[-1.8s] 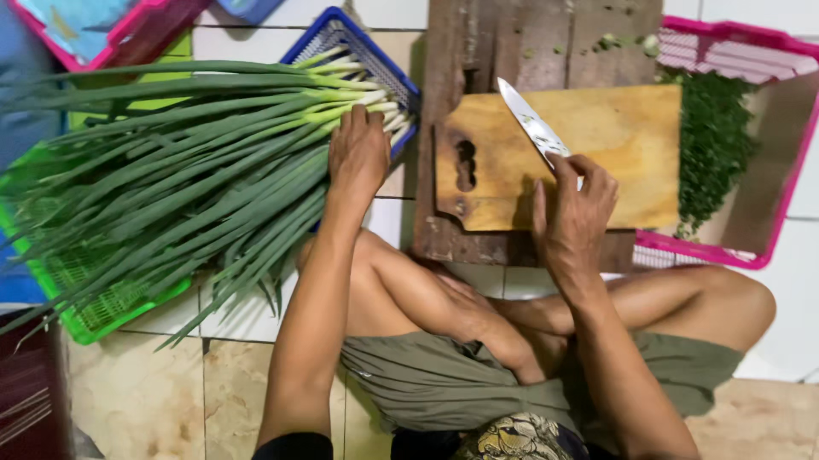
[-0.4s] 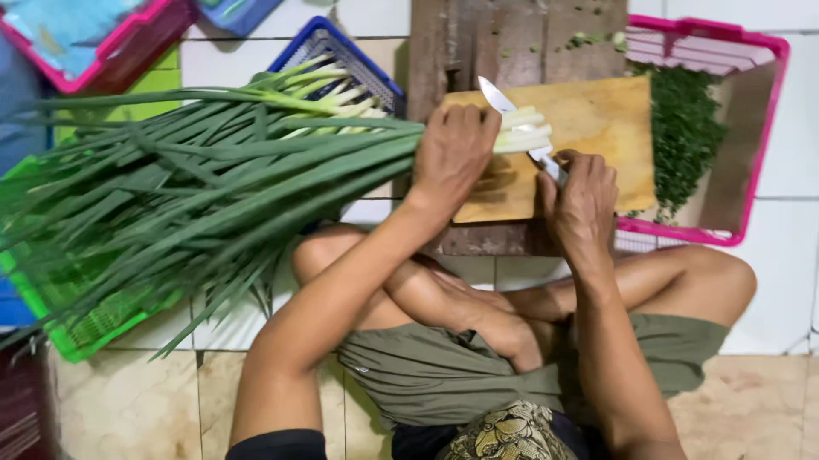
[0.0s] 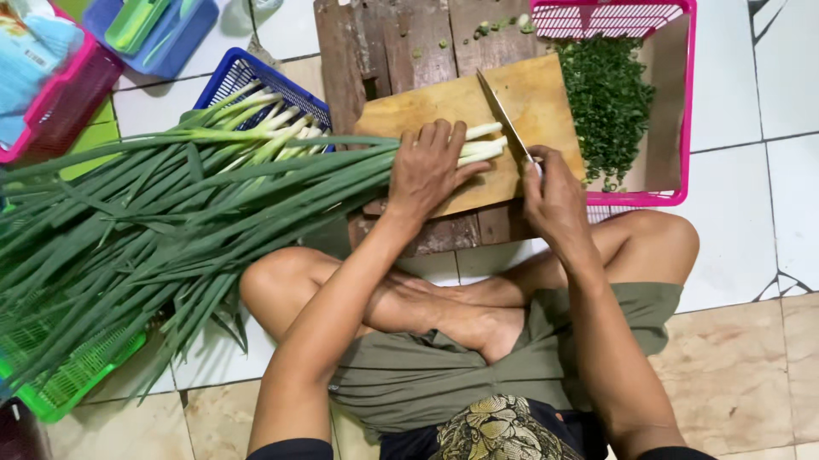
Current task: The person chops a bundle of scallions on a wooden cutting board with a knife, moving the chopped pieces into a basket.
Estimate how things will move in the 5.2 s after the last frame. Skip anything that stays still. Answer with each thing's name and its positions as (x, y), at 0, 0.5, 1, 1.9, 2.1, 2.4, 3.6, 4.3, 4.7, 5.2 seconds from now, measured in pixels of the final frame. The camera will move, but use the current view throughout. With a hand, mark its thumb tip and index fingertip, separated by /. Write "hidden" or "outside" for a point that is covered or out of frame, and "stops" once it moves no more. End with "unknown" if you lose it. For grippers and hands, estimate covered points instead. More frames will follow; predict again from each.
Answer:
kitchen knife: (508, 124) (500, 127) (496, 129) (499, 150) (497, 152) (489, 139) (488, 142) (484, 144) (484, 143) (476, 135)
left hand: (492, 166)/(459, 125) (483, 161)/(471, 132) (483, 164)/(477, 137) (478, 152)/(481, 140) (477, 154)/(479, 145) (476, 153)/(479, 146) (477, 153)/(475, 145) (475, 154)/(471, 147) (476, 154)/(469, 147) (461, 158)/(465, 149)
right hand: (529, 165)/(528, 151) (514, 171)/(515, 157) (514, 171)/(522, 160) (516, 188)/(528, 180) (514, 193)/(531, 189) (500, 177)/(518, 178) (500, 188)/(520, 189) (495, 184)/(518, 186) (495, 183)/(516, 188) (488, 175)/(506, 178)

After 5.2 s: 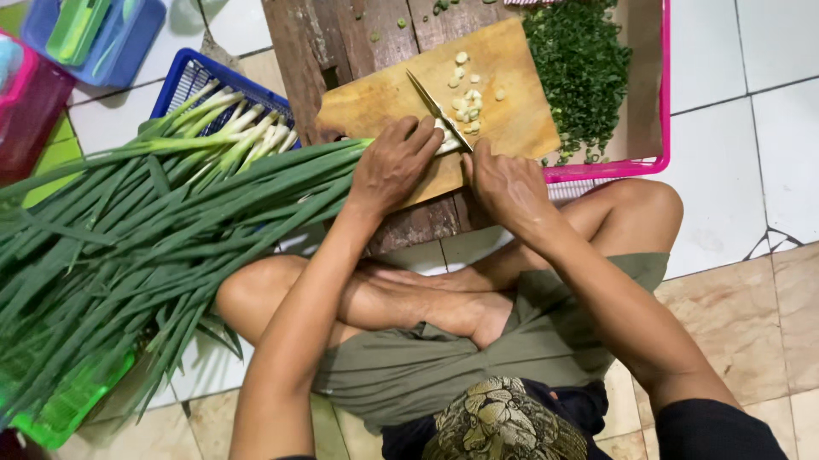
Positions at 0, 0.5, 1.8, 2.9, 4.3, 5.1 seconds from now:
kitchen knife: (447, 120) (448, 120) (443, 134) (430, 132) (420, 132) (448, 129)
left hand: (433, 146)/(437, 136) (436, 149)/(440, 138) (435, 147)/(434, 137) (415, 150)/(421, 140) (421, 149)/(416, 138) (436, 143)/(434, 128)
right hand: (462, 162)/(482, 163) (457, 162)/(481, 156) (458, 180)/(478, 168) (447, 174)/(467, 173) (436, 172)/(456, 168) (468, 173)/(488, 172)

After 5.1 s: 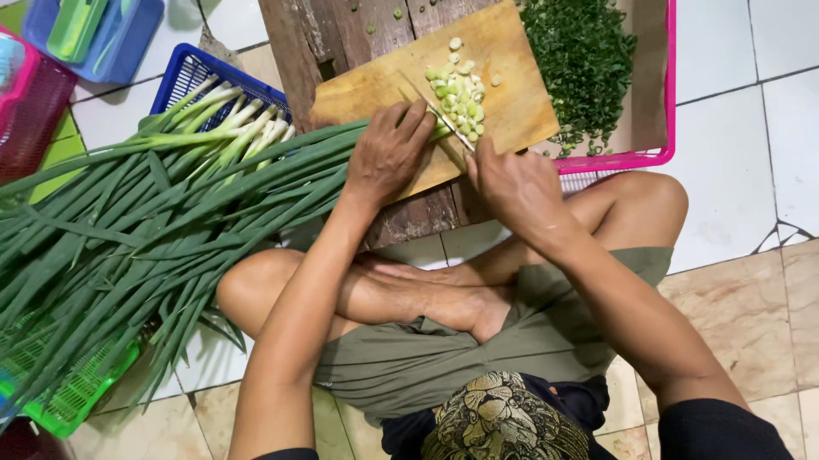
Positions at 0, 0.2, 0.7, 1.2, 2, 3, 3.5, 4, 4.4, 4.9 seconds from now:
kitchen knife: (445, 120) (437, 113) (436, 111) (442, 119) (439, 105) (424, 117) (430, 125) (423, 126) (421, 129) (435, 109)
bunch of scallions: (262, 183) (261, 184) (259, 184) (258, 189) (258, 185) (251, 186) (253, 189) (255, 192) stops
left hand: (434, 134)/(431, 119) (431, 135)/(432, 122) (429, 136)/(430, 122) (431, 136)/(427, 126) (433, 134)/(425, 121) (416, 140)/(417, 127) (416, 137)/(419, 126) (417, 139)/(414, 133) (416, 140)/(410, 137) (415, 155)/(407, 134)
right hand: (466, 164)/(487, 163) (457, 154)/(473, 154) (449, 148)/(471, 146) (464, 161)/(486, 159) (452, 145)/(476, 143) (449, 161)/(465, 159) (449, 165)/(468, 165) (447, 171)/(465, 170) (443, 174)/(463, 170) (444, 145)/(474, 150)

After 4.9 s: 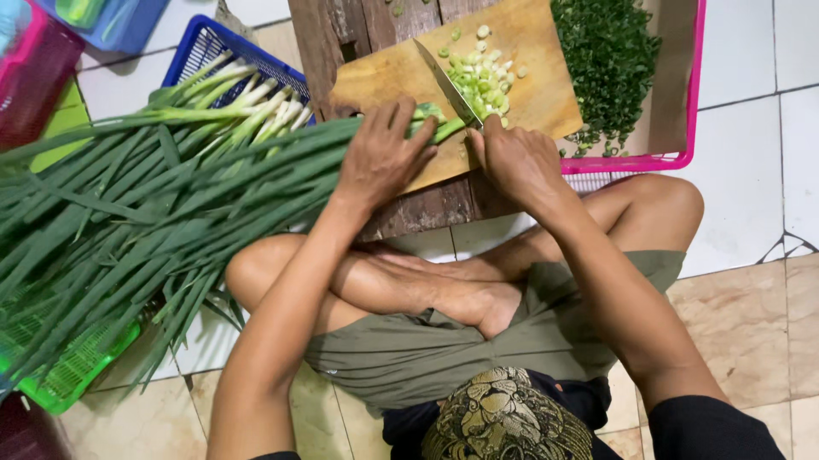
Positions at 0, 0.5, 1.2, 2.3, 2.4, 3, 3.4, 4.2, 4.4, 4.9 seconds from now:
kitchen knife: (458, 97) (455, 92) (462, 92) (452, 116) (447, 109) (452, 95) (448, 100) (458, 94) (453, 109) (450, 98)
bunch of scallions: (269, 176) (279, 170) (277, 172) (277, 174) (277, 174) (275, 173) (273, 172) (276, 191) (277, 185) (276, 183)
left hand: (436, 143)/(430, 120) (446, 124)/(437, 109) (442, 123)/(445, 108) (442, 128)/(441, 111) (441, 126)/(441, 111) (441, 125)/(439, 112) (437, 125)/(435, 112) (444, 136)/(437, 110) (445, 133)/(438, 108) (439, 126)/(440, 111)
right hand: (466, 135)/(494, 141) (464, 131)/(487, 137) (473, 134)/(493, 135) (475, 161)/(492, 162) (466, 150)/(486, 153) (462, 142)/(490, 143) (458, 145)/(486, 147) (471, 139)/(496, 143) (474, 150)/(497, 153) (465, 138)/(487, 142)

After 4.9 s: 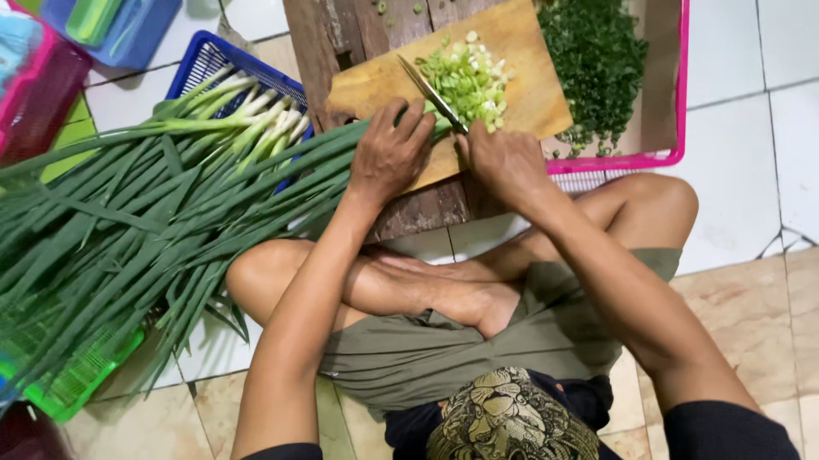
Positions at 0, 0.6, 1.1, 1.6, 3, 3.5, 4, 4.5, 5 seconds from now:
kitchen knife: (440, 105) (442, 103) (440, 116) (434, 124) (495, 75) (490, 89) (478, 112) (475, 113) (468, 114)
bunch of scallions: (274, 193) (273, 195) (276, 191) (277, 197) (290, 187) (304, 177) (301, 183) stops
left hand: (430, 132)/(431, 117) (427, 129)/(428, 117) (428, 129)/(427, 117) (424, 133)/(425, 120) (448, 136)/(448, 112) (467, 126)/(456, 104) (460, 120)/(463, 106) stops
right hand: (457, 143)/(479, 145) (458, 141)/(483, 141) (472, 165)/(490, 162) (462, 165)/(475, 163) (501, 123)/(517, 136) (493, 127)/(517, 137) (498, 153)/(516, 158) (496, 149)/(515, 154) (493, 155)/(508, 155)

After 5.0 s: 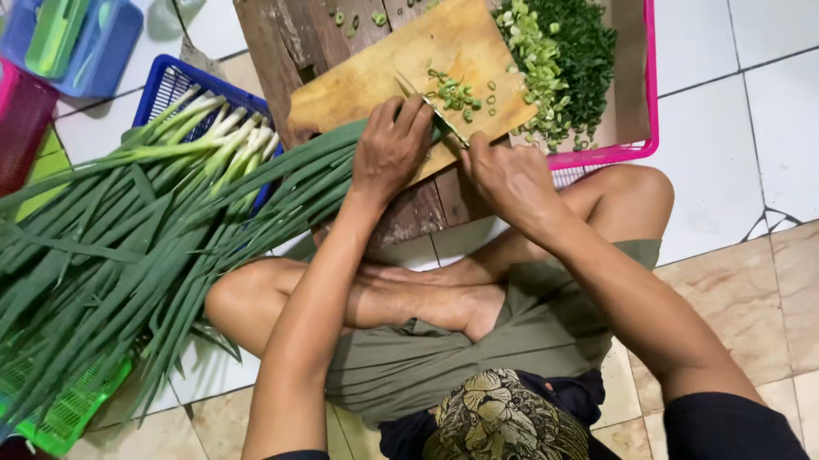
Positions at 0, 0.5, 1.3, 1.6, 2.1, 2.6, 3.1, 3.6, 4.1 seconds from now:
kitchen knife: (440, 119) (440, 63) (410, 25) (431, 56) (462, 112) (449, 138) (448, 144) (436, 134) (434, 139)
bunch of scallions: (275, 202) (276, 201) (276, 204) (278, 219) (283, 218) (280, 222) (283, 221) (278, 223) (277, 227)
wooden cutting board: (413, 93) (413, 93) (413, 110) (421, 135) stops
left hand: (429, 121)/(430, 111) (431, 123)/(430, 114) (429, 124)/(429, 120) (434, 152)/(435, 147) (434, 144)/(428, 132) (433, 139)/(429, 129) (428, 142)/(423, 132) (434, 155)/(429, 143) (432, 155)/(429, 142)
right hand: (467, 159)/(483, 158) (463, 106)/(483, 109) (429, 47)/(443, 35) (439, 73)/(451, 64) (479, 147)/(500, 151) (466, 178)/(484, 182) (472, 186)/(492, 188) (453, 173)/(476, 176) (451, 177)/(472, 177)

